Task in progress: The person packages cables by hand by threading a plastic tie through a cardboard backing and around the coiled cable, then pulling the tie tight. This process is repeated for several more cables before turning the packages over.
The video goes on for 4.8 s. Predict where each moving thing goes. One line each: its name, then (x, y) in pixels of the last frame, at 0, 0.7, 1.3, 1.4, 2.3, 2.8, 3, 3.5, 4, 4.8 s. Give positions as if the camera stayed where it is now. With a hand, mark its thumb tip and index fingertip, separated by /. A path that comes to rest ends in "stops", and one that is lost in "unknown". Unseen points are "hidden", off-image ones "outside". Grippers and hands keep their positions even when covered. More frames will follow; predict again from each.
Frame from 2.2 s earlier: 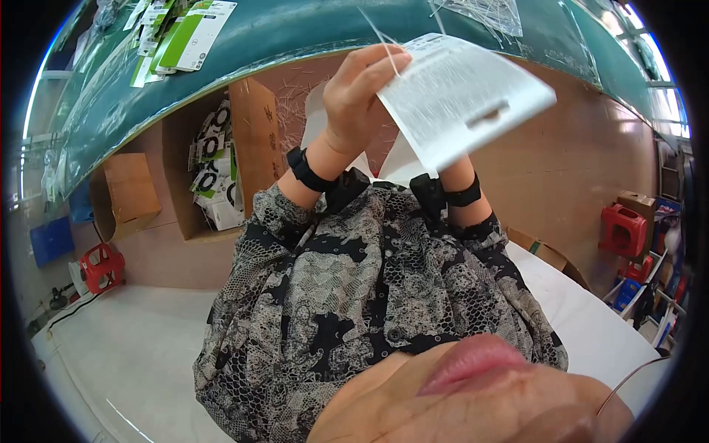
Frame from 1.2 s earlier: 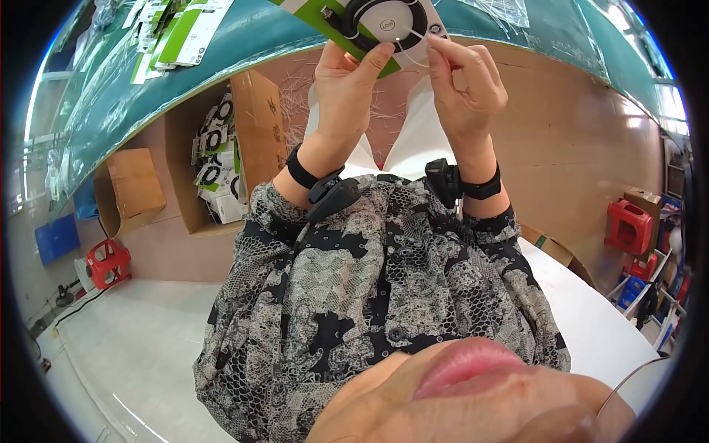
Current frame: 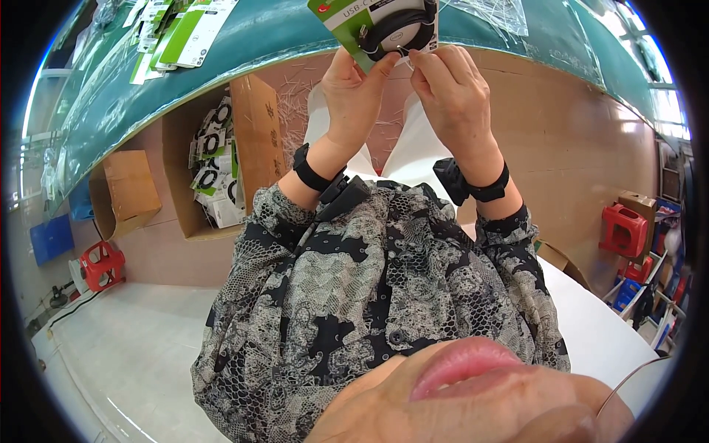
green and white backing card with black cable attached: (379, 24) (384, 24) (392, 43) (404, 51) (393, 50) (383, 39) (384, 29) outside outside outside
white plastic zip tie: (404, 54) (403, 53) (415, 84) (424, 92) (407, 81) (395, 70) (391, 51) (361, 15) outside (354, 16)
left hand: (393, 57)/(380, 42) (393, 59)/(382, 44) (397, 77)/(385, 49) (403, 84)/(394, 54) (395, 73)/(392, 54) (380, 57)/(379, 46) (373, 47)/(377, 38) (352, 20)/(349, 5) outside (347, 19)/(349, 6)
right hand: (424, 67)/(418, 56) (418, 63)/(416, 54) (463, 63)/(461, 43) (446, 70)/(443, 48) (409, 84)/(411, 69) (415, 40)/(405, 32) (409, 21)/(399, 16) (408, 2)/outside (409, 18)/(406, 9) outside

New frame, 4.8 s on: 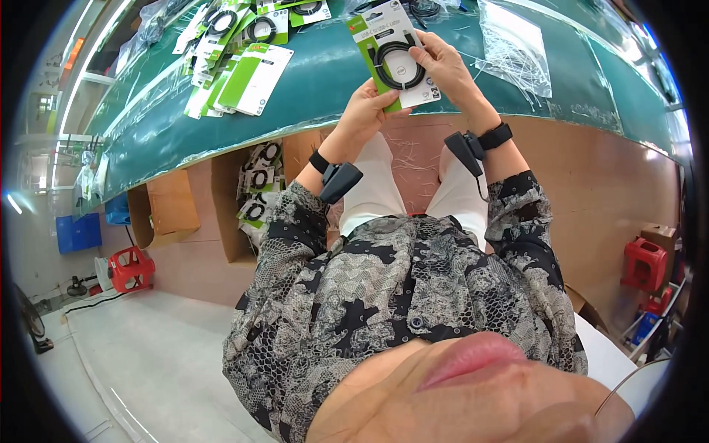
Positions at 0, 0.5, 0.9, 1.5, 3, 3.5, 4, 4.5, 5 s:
green and white backing card with black cable attached: (393, 56) (314, 9) hidden hidden hidden hidden hidden hidden hidden
coiled black USB cable: hidden hidden hidden (404, 3) (465, 129) (457, 133) (459, 138) (465, 130) (452, 142)
left hand: (396, 88)/(398, 74) (303, 17)/(308, 9) (396, 27)/(398, 23) (408, 18)/(415, 9) (436, 131)/(444, 131) (424, 124)/(442, 128) (427, 128)/(438, 133) (438, 121)/(453, 133) (435, 127)/(441, 140)
right hand: (410, 48)/(406, 33) (433, 86)/(428, 75) (438, 90)/(432, 81) (416, 83)/(418, 80) (483, 149)/(467, 140) (493, 146)/(468, 134) (489, 152)/(468, 137) (492, 147)/(472, 132) (485, 144)/(463, 139)

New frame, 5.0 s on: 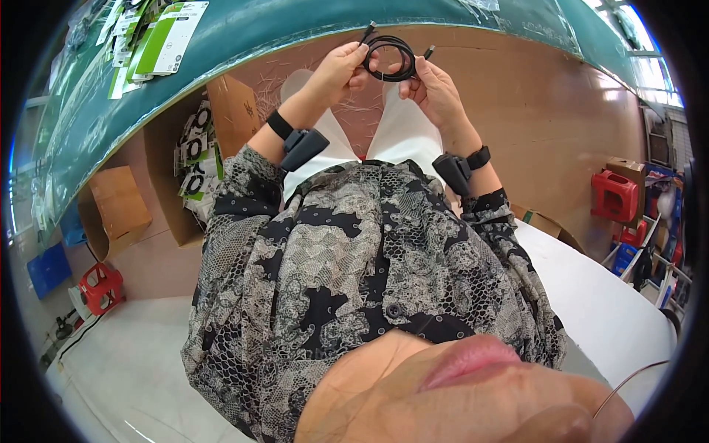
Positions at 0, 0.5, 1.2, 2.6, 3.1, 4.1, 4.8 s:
coiled black USB cable: (389, 59) (395, 66) (398, 68) (382, 89) (391, 75) (368, 73) (363, 69)
left hand: (367, 46)/(376, 58) (390, 60)/(383, 63) (387, 75)/(376, 68) (373, 72)/(379, 46) (376, 64)/(377, 61) (360, 66)/(352, 72) (314, 43)/(316, 47)
right hand: (427, 57)/(401, 56) (417, 63)/(403, 74) (435, 70)/(409, 81) (389, 117)/(391, 93) (393, 93)/(390, 80) (387, 58)/(379, 75) (392, 58)/(372, 64)

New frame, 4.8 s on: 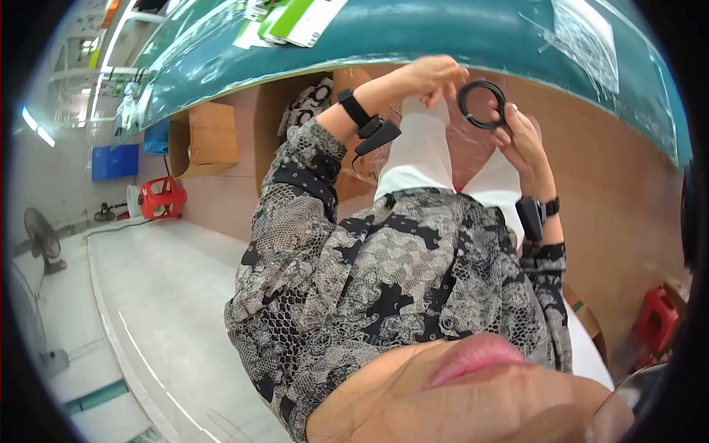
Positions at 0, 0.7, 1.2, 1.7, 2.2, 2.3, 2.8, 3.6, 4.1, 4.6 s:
coiled black USB cable: (482, 104) (523, 79) (507, 75) (502, 80) (503, 78) (515, 80) (502, 69) (483, 54) (484, 62) (486, 63)
green and white backing card: (308, 18) (480, 56) (495, 59) (495, 59) (495, 59) (495, 59) (495, 59) (490, 68) (506, 85) (513, 88)
left hand: (443, 64)/(443, 67) (462, 88)/(476, 64) (491, 74)/(502, 82) (484, 73)/(493, 84) (480, 66)/(494, 82) (484, 67)/(497, 84) (471, 64)/(483, 80) (476, 66)/(477, 69) (473, 68)/(481, 75) (477, 69)/(484, 74)
right hand: (511, 103)/(491, 102) (548, 93)/(531, 79) (529, 95)/(516, 76) (540, 97)/(533, 71) (563, 97)/(565, 67) (550, 103)/(545, 77) (577, 80)/(575, 58) (511, 74)/(494, 60) (506, 72)/(496, 74) (507, 78)/(498, 72)

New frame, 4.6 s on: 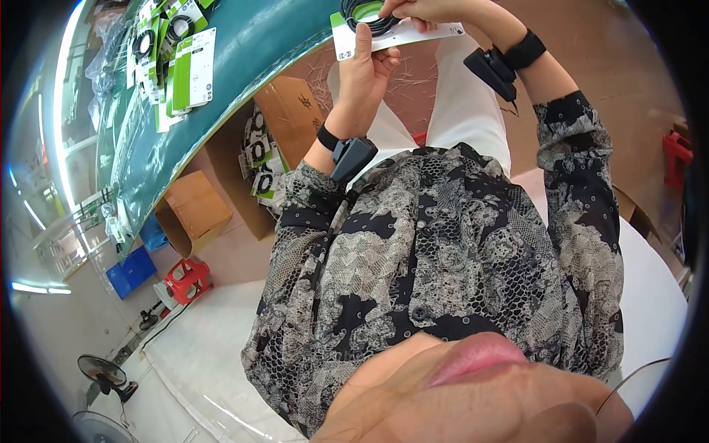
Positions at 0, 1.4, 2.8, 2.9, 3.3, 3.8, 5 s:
coiled black USB cable: (369, 14) (361, 9) outside outside outside outside outside
green and white backing card: (393, 28) (377, 12) outside outside outside outside outside
left hand: (362, 26)/(374, 26) (367, 23)/(369, 21) outside outside outside outside outside
right hand: (399, 16)/(389, 14) outside outside outside outside outside outside

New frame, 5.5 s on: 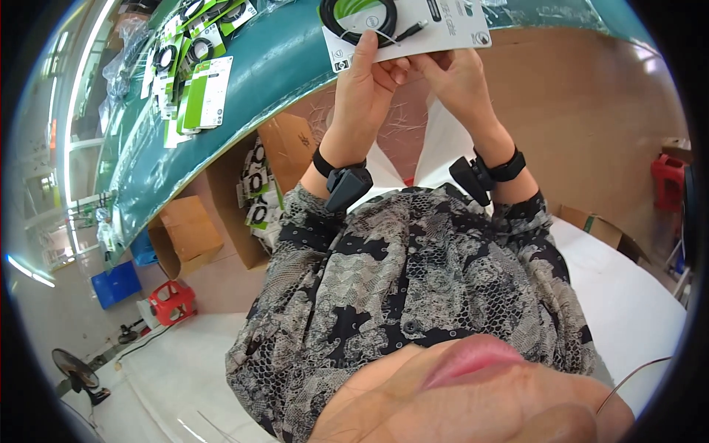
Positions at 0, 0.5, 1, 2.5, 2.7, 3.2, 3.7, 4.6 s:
coiled black USB cable: (358, 18) (377, 21) (400, 33) (455, 51) (485, 91) (505, 124) (509, 132) (410, 28)
green and white backing card: (401, 25) (395, 29) (394, 28) (424, 30) (451, 62) (465, 84) (470, 89) (403, 30)
white plastic zip tie: (387, 38) (388, 38) (403, 57) (396, 14) (406, 30) (426, 51) (433, 54) (420, 75)
left hand: (357, 33)/(380, 31) (379, 41)/(378, 29) (393, 54)/(389, 39) (404, 49)/(389, 27) (426, 77)/(410, 47) (434, 92)/(424, 65) (438, 102)/(431, 69) (401, 45)/(395, 33)
right hand: (413, 53)/(413, 42) (464, 60)/(468, 41) (419, 72)/(411, 62) (434, 66)/(434, 44) (404, 110)/(392, 72) (402, 135)/(395, 107) (402, 151)/(391, 140) (435, 85)/(435, 86)

